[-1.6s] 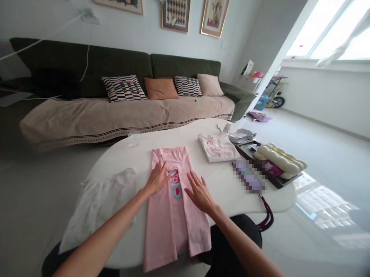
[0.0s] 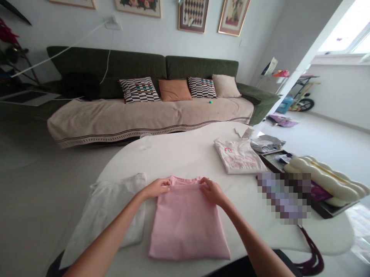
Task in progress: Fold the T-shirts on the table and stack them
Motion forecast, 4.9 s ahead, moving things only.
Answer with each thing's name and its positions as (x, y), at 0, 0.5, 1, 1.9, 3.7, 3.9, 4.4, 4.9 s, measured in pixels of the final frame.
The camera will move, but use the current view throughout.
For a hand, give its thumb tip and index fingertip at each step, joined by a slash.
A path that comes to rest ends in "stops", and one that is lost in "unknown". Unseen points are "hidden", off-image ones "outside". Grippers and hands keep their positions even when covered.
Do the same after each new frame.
pink T-shirt: (187, 218) (189, 214) (185, 212) (190, 211) hidden (194, 220) stops
left hand: (171, 190)/(172, 191) (172, 179)/(170, 175) (161, 230)/(158, 223) (188, 195)/(185, 181) unknown
right hand: (199, 185)/(199, 184) (196, 184)/(194, 176) (179, 195)/(178, 182) (202, 185)/(204, 173) (159, 217)/(160, 214) (195, 220)/(193, 206) (214, 192)/(216, 186) (212, 182)/(213, 180)

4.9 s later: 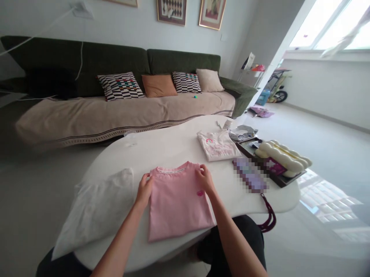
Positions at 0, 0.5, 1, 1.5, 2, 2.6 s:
pink T-shirt: (179, 202) (179, 202) (179, 201) (181, 206) (200, 202) (219, 140)
left hand: (156, 176)/(154, 177) (161, 175)/(160, 172) (155, 182)/(149, 180) (159, 207)/(155, 209) (178, 194)/(176, 187) (206, 140)/(204, 136)
right hand: (193, 170)/(195, 168) (194, 169)/(194, 169) (199, 178)/(199, 174) (202, 189)/(203, 192) (219, 189)/(216, 189) (233, 133)/(233, 132)

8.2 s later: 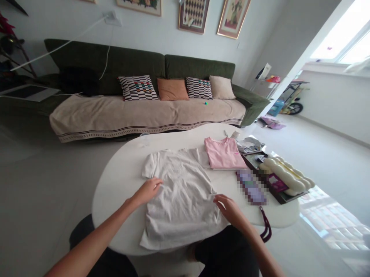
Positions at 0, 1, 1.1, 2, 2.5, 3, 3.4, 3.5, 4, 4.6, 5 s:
light grey T-shirt with blue lettering: (180, 196) (184, 184) (182, 183) (182, 183) (182, 183) (182, 183) (182, 183) (182, 183) (186, 185) stops
left hand: (159, 188)/(165, 187) (165, 163)/(165, 158) (166, 163)/(165, 158) (163, 161)/(160, 155) (172, 184)/(172, 173) (166, 209)/(167, 192) (172, 221)/(174, 205) (159, 200)/(162, 192) (146, 164)/(145, 164) (140, 166)/(140, 168) (143, 157)/(143, 159)
right hand: (217, 204)/(210, 204) (192, 164)/(191, 160) (192, 162)/(191, 156) (192, 159)/(195, 152) (195, 181)/(196, 171) (189, 202)/(190, 189) (196, 198)/(195, 189) (179, 218)/(179, 212) (172, 231)/(164, 228) (174, 233)/(167, 229) (173, 228)/(169, 230)

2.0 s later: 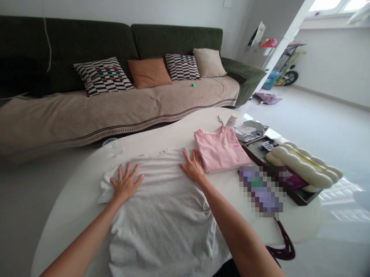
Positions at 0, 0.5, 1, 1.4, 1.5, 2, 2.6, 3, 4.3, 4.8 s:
light grey T-shirt with blue lettering: (162, 212) (162, 212) (162, 212) (162, 212) (162, 212) (171, 214) (169, 218) (169, 221) (179, 213) (176, 213)
left hand: (141, 174)/(138, 165) (156, 206)/(155, 189) (148, 252)/(147, 224) (156, 276)/(158, 244) (134, 242)/(140, 226) (116, 185)/(115, 183) (104, 193)/(107, 193) (104, 179)/(107, 180) (132, 167)/(131, 164) (138, 167)/(136, 162)
right hand: (180, 165)/(183, 153) (186, 196)/(187, 180) (181, 233)/(181, 211) (189, 227)/(187, 210) (165, 272)/(165, 259) outside outside outside (191, 263)/(191, 245) (190, 261)/(191, 242)

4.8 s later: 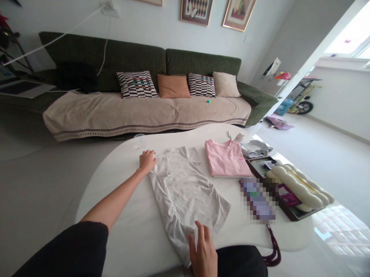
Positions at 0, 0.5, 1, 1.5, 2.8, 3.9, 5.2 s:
light grey T-shirt with blue lettering: (186, 196) (187, 194) (187, 194) (187, 194) (172, 205) stops
left hand: (158, 159)/(157, 155) (175, 173)/(170, 163) unknown
right hand: (191, 235)/(193, 223) (173, 237)/(168, 215) (169, 235)/(167, 216) (156, 240)/(159, 218) (195, 242)/(182, 219) (183, 245)/(182, 225) (184, 242)/(183, 215)

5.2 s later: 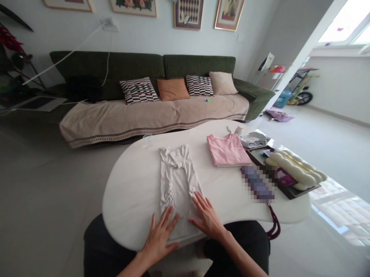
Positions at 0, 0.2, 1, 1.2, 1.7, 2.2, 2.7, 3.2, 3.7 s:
light grey T-shirt with blue lettering: (179, 189) (179, 189) (184, 192) (185, 192) (184, 196) (184, 196) (183, 215) (190, 218) (200, 205)
left hand: (179, 246)/(180, 215) (167, 247)/(181, 220) unknown
right hand: (195, 219)/(192, 198) (213, 236)/(198, 220) (194, 173)/(194, 171) (196, 173)/(198, 171) (191, 175)/(191, 166) (186, 184)/(189, 173) (171, 217)/(175, 197) (165, 220)/(179, 197) (215, 183)/(212, 185)

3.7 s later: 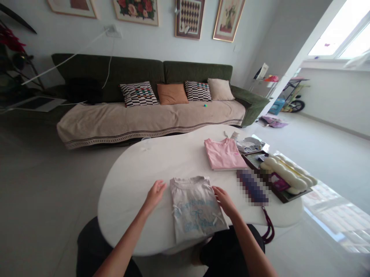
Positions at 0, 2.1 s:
light grey T-shirt with blue lettering: (197, 209) (224, 157)
left hand: (167, 184)/(165, 183) (176, 193)/(177, 186)
right hand: (212, 187)/(209, 188) (237, 160)/(238, 159)

